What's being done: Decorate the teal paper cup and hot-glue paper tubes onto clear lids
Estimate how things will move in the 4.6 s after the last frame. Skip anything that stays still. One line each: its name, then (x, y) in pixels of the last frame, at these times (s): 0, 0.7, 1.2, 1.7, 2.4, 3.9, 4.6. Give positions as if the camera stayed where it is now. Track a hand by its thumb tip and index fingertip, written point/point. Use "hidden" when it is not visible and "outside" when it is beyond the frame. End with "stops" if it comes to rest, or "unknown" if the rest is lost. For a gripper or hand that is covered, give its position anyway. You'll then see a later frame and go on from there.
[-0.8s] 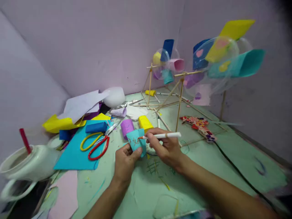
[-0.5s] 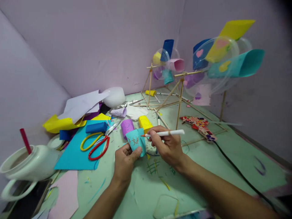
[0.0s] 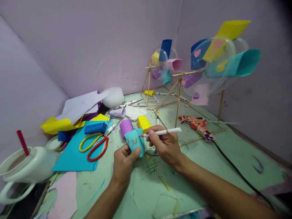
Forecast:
right hand: (149, 131)/(145, 136) (148, 133)/(145, 139) (149, 129)/(147, 135) (150, 129)/(148, 135) (148, 134)/(146, 140) (153, 129)/(149, 135) (147, 130)/(144, 123)

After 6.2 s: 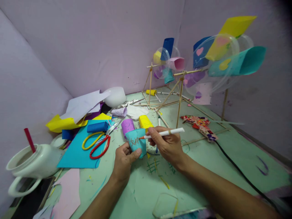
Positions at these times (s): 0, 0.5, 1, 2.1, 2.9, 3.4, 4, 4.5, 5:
teal paper cup: (137, 143) (137, 142) (133, 141) (136, 142) (137, 142) (138, 144) (141, 145) (128, 139) (117, 133)
white marker with orange-red tip: (162, 134) (162, 134) (168, 128) (164, 131) (164, 131) (165, 130) (167, 131) (172, 126) (174, 123)
left hand: (144, 149)/(142, 141) (143, 148)/(142, 141) (140, 145)/(138, 140) (143, 148)/(140, 139) (144, 147)/(140, 138) (146, 150)/(143, 141) (147, 152)/(144, 141) (133, 144)/(132, 136) (119, 137)/(118, 133)
right hand: (148, 129)/(145, 138) (149, 129)/(146, 139) (154, 122)/(151, 130) (149, 130)/(147, 135) (150, 130)/(148, 136) (151, 129)/(148, 135) (153, 129)/(150, 137) (158, 122)/(154, 127) (163, 117)/(157, 125)

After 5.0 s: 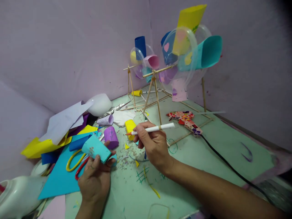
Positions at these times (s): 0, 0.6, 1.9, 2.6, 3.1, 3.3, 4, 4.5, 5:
teal paper cup: (96, 149) (92, 152) (120, 158) (121, 158) (119, 156) (121, 157) (121, 161) (121, 157) (123, 159)
white marker with orange-red tip: (151, 129) (149, 131) (139, 145) (139, 145) (143, 139) (143, 140) (135, 142) (135, 144) (139, 143)
left hand: (99, 153)/(99, 149) (96, 155)/(95, 152) (127, 163)/(127, 151) (127, 163)/(127, 151) (122, 161)/(123, 146) (125, 162)/(125, 146) (126, 168)/(129, 149) (131, 164)/(128, 149) (130, 162)/(129, 154)
right hand: (137, 126)/(134, 134) (135, 129)/(132, 137) (125, 146)/(125, 151) (124, 148)/(123, 152) (129, 140)/(128, 146) (129, 139)/(126, 141) (119, 157)/(124, 141) (120, 155)/(125, 141) (121, 152)/(127, 143)

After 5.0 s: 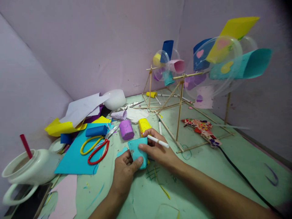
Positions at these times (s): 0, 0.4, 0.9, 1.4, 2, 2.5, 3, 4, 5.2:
teal paper cup: (138, 153) (136, 152) (135, 150) (135, 148) (134, 148) (133, 148) (134, 149) (134, 149) (136, 151)
white marker with orange-red tip: (156, 141) (173, 133) (175, 125) (161, 136) (154, 145) (152, 146) (152, 145) (152, 149) (153, 137)
right hand: (139, 146)/(143, 138) (162, 124)/(149, 127) (168, 116)/(163, 125) (148, 132)/(146, 137) (141, 144)/(138, 147) (140, 146)/(136, 148) (141, 144)/(138, 146) (141, 148)/(137, 152) (141, 140)/(141, 133)

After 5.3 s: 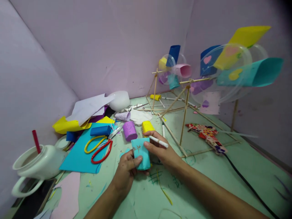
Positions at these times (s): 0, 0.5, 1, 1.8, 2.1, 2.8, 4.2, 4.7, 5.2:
teal paper cup: (141, 153) (140, 153) (138, 159) (137, 161) (138, 161) (141, 158) (137, 151) stops
white marker with orange-red tip: (157, 141) (161, 147) (165, 135) (148, 144) (150, 145) (155, 144) (163, 141) (156, 148) (157, 148)
left hand: (145, 156)/(146, 153) (151, 158)/(135, 145) (147, 165)/(139, 150) (143, 170)/(142, 151) (146, 163)/(143, 151) (146, 159)/(144, 159) (144, 155)/(141, 150) stops
right hand: (143, 144)/(144, 137) (145, 145)/(153, 140) (152, 132)/(157, 128) (134, 151)/(139, 141) (135, 149)/(140, 140) (141, 147)/(144, 139) (151, 136)/(147, 143) (143, 145)/(140, 149) (144, 145)/(141, 151)

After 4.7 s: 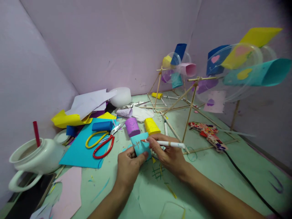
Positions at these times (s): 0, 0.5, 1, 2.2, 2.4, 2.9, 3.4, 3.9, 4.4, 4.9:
white marker with orange-red tip: (163, 143) (164, 143) (165, 141) (165, 143) (165, 143) (174, 136) (170, 139) (169, 140) (168, 142) (168, 143)
right hand: (150, 140)/(146, 144) (150, 140)/(147, 146) (152, 138)/(151, 146) (152, 139)/(149, 145) (153, 139)/(150, 147) (161, 131)/(157, 141) (157, 134)/(152, 141) (156, 136)/(152, 143) (155, 137)/(152, 147) (154, 138)/(151, 146)

